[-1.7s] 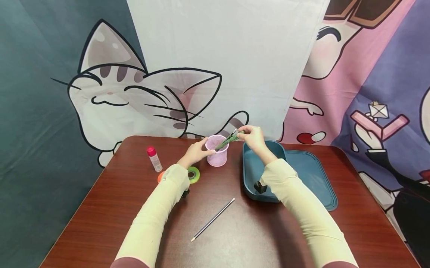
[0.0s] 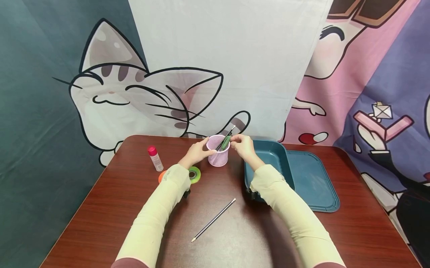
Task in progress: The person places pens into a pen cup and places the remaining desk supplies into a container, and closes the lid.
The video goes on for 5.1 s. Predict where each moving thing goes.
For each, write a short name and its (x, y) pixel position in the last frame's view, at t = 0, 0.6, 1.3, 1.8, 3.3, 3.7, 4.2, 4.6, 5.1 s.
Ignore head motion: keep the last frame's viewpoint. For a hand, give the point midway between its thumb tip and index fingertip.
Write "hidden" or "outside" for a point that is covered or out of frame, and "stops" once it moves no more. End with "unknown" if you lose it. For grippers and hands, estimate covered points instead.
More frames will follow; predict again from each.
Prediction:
dark blue pencil: (214, 220) (214, 220) (214, 220) (214, 220) (214, 221) (214, 219) (212, 218) (214, 215) (217, 206)
right hand: (231, 142) (230, 150) (224, 169) (221, 184) (229, 211) (231, 213) (232, 214) (232, 211) (231, 198)

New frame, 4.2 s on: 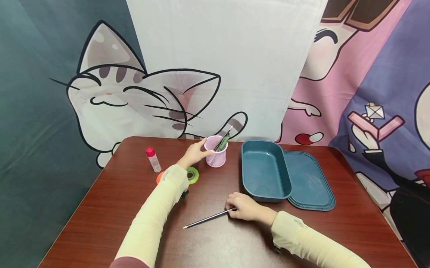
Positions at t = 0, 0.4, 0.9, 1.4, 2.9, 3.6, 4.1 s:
dark blue pencil: (210, 217) (212, 214) (215, 206) (220, 189) (231, 136) (231, 138) (226, 143)
right hand: (230, 213) (230, 210) (229, 197) (237, 181) (245, 131) (241, 133) (235, 136)

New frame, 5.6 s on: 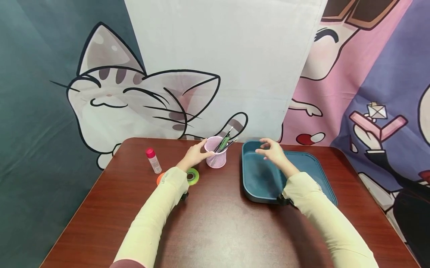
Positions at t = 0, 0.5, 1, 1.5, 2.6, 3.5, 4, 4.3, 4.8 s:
green tape roll: (190, 176) (190, 176) (190, 176) (190, 176) (190, 176) (193, 176) (202, 174) (211, 173) (228, 170)
left hand: (209, 146) (208, 146) (205, 153) (197, 167) (190, 177) (192, 177) (203, 175) (211, 174) (228, 172)
right hand: (258, 145) (278, 149) (288, 155) (289, 163) stops

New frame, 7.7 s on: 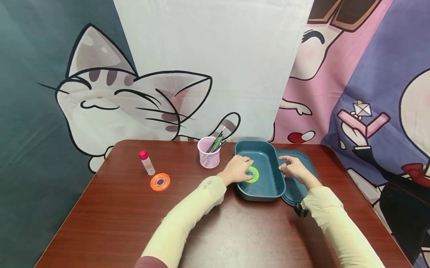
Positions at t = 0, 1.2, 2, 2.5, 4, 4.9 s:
orange tape roll: (161, 182) (161, 182) (161, 182) (160, 181) (172, 179) (198, 175)
left hand: (253, 170) (201, 166) (170, 175) (163, 182) (173, 181) (198, 177)

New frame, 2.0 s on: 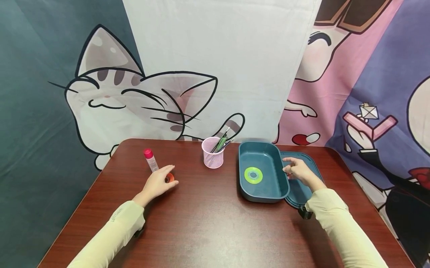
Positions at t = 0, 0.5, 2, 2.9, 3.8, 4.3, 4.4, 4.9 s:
orange tape roll: (167, 179) (165, 180) (177, 178) (202, 175) (235, 172) (249, 175) (252, 176) (257, 182)
left hand: (175, 174) (168, 181) (177, 180) (202, 176) (235, 174) (249, 176) (251, 178) (255, 186)

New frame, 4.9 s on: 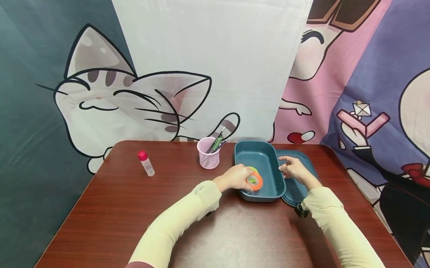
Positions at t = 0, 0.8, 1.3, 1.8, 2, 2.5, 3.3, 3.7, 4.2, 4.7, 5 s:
orange tape roll: (253, 182) (259, 186) (262, 188) stops
left hand: (252, 186) (258, 190) (263, 189) (262, 180) (255, 173) (236, 163) (190, 151) (161, 147) (142, 153) (140, 158) (142, 160)

